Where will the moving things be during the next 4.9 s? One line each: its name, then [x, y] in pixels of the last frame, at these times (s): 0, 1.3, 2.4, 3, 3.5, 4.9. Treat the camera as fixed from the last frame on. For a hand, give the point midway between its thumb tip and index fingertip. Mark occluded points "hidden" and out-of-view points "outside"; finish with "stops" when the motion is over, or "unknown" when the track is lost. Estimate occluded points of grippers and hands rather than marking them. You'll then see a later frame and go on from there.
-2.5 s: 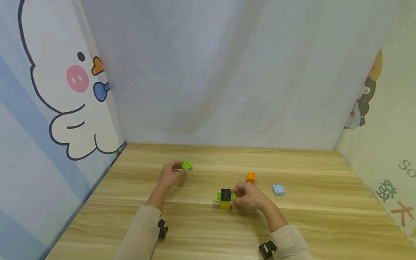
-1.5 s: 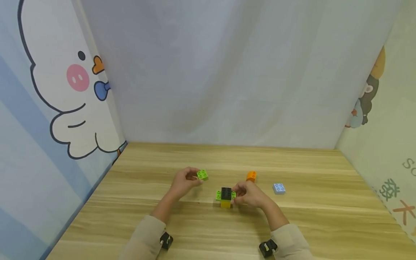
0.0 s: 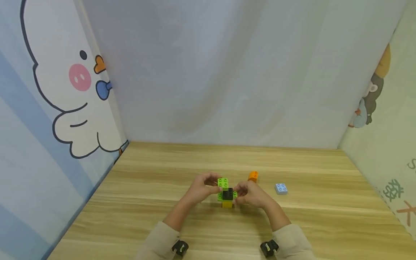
left hand: [219, 181] [224, 183] [226, 185] [224, 186] [225, 185] [218, 192]

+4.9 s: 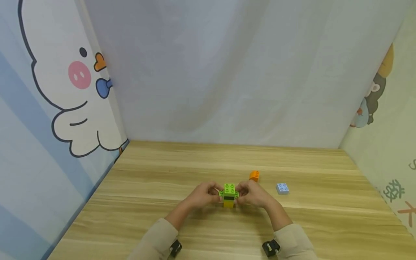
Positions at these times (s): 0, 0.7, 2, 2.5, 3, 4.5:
right hand: [231, 194] [231, 194] [235, 186] [247, 185] [259, 183] [278, 183]

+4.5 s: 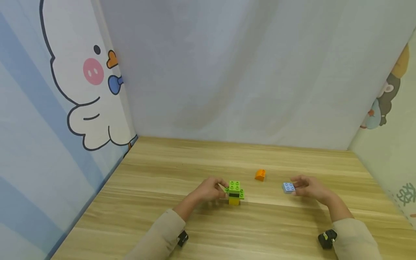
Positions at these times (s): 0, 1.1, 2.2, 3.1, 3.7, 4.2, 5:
light blue square brick: [289, 188] [291, 186] [278, 180] [261, 180] [253, 177] [247, 179] [240, 181]
right hand: [284, 183] [288, 185] [273, 179] [259, 178] [251, 176] [245, 177] [238, 179]

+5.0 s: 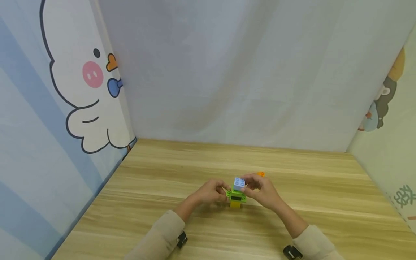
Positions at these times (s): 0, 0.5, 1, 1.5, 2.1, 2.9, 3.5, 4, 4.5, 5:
right hand: [237, 181] [237, 181] [237, 182] [236, 183] [236, 183] [237, 184] [239, 183] [244, 185] [249, 183] [255, 178]

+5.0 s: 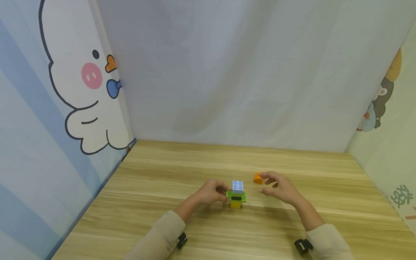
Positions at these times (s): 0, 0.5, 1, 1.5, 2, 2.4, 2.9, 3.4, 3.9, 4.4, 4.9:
right hand: [254, 179] [256, 176] [255, 174] [257, 174] [255, 175] [257, 172] [258, 171] [257, 172] [254, 174] [252, 175] [248, 174]

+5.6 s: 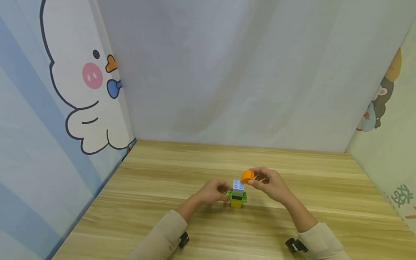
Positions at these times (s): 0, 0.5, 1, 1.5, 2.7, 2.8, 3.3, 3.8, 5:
lime green square brick: [237, 194] [237, 194] [237, 194] [237, 194] [237, 194] [237, 194] [237, 194] [238, 189] [239, 176]
light blue square brick: [238, 186] [238, 186] [238, 186] [238, 186] [238, 186] [238, 186] [238, 186] [238, 185] [239, 172]
orange curved brick: [247, 176] [243, 177] [239, 180] [239, 181] [239, 182] [239, 182] [239, 182] [240, 174] [241, 164]
yellow, green and black brick stack: [237, 200] [237, 200] [237, 200] [237, 200] [237, 200] [237, 200] [237, 200] [237, 197] [237, 190]
left hand: [226, 192] [226, 191] [227, 191] [227, 191] [227, 192] [228, 192] [228, 192] [228, 187] [232, 179]
right hand: [244, 174] [239, 175] [237, 176] [237, 178] [236, 179] [236, 180] [237, 179] [238, 171] [240, 167]

